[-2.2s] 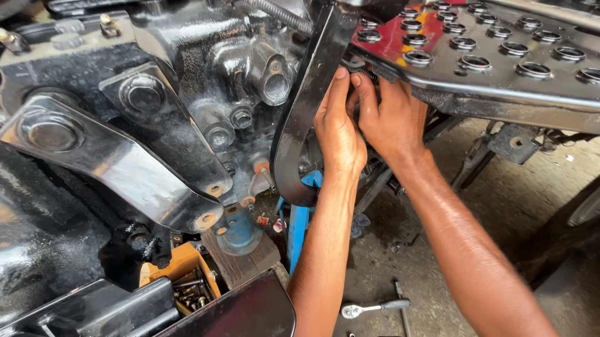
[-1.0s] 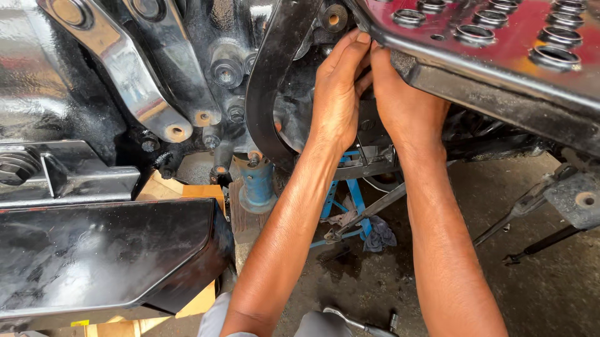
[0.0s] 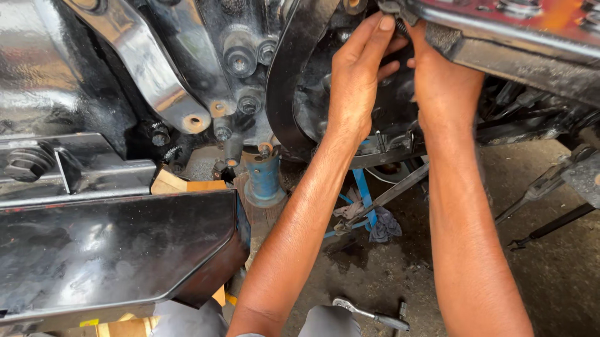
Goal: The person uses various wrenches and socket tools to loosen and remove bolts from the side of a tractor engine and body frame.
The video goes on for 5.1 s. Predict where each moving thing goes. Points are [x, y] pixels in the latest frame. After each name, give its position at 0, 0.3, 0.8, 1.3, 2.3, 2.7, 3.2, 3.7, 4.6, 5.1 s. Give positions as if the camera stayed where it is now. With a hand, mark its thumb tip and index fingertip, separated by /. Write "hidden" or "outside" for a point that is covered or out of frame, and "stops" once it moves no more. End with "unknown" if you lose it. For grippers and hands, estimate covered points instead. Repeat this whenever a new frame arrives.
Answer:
black corrugated cable: [401, 27] hidden hidden hidden [365, 15] [359, 16] [368, 24] [364, 29] hidden hidden
left hand: [385, 30]/[393, 10] [375, 24]/[391, 9] [380, 32]/[394, 26] [376, 36]/[391, 25] [369, 36]/[381, 26] [365, 35]/[380, 30] [367, 45]/[379, 32] [365, 43]/[378, 42] [366, 49]/[374, 50] [360, 52]/[372, 51]
right hand: [411, 16]/[428, 4] [408, 23]/[416, 8] [403, 22]/[411, 14] [385, 25]/[403, 14] [382, 31]/[391, 22] [373, 59]/[373, 31] [387, 46]/[388, 42] [379, 36]/[389, 39] [377, 57]/[377, 46] [389, 53]/[393, 65]

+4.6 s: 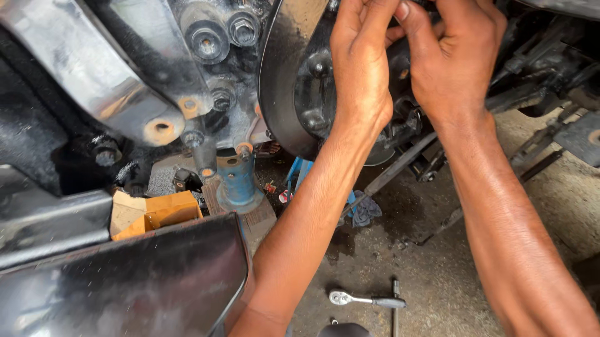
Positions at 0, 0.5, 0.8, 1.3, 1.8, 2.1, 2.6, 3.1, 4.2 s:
left hand: outside [376, 1]/[389, 0] [368, 12]/[387, 14] outside outside outside outside outside outside
right hand: [407, 5]/outside [418, 0]/[420, 18] [431, 16]/[424, 35] unknown

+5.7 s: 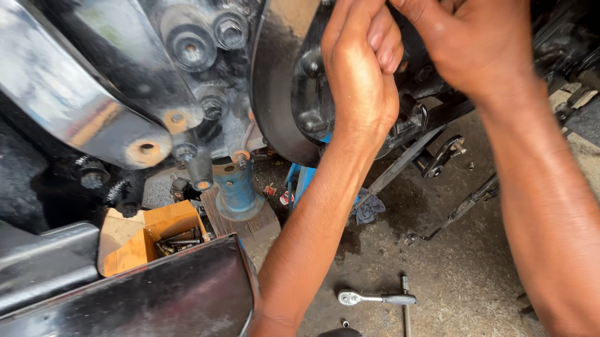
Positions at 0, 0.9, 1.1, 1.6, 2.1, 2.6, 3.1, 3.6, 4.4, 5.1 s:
left hand: outside/[374, 24] outside outside outside outside outside [379, 5]/outside outside outside outside

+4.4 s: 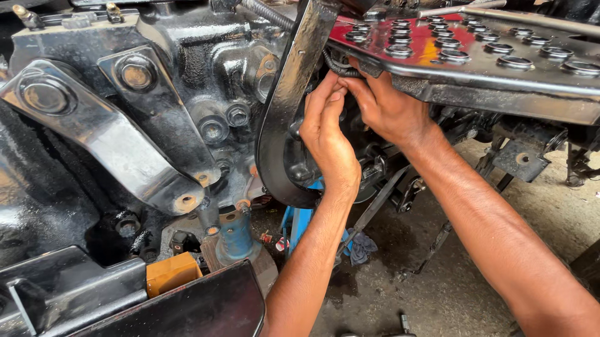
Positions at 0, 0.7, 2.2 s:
long grey metal linkage rod: [378, 201] [378, 201] [407, 184]
left hand: [333, 95]/[336, 72] [338, 85]/[351, 80] [394, 210]/[395, 188]
right hand: [345, 82]/[351, 60] [363, 91]/[362, 80] [424, 187]/[425, 175]

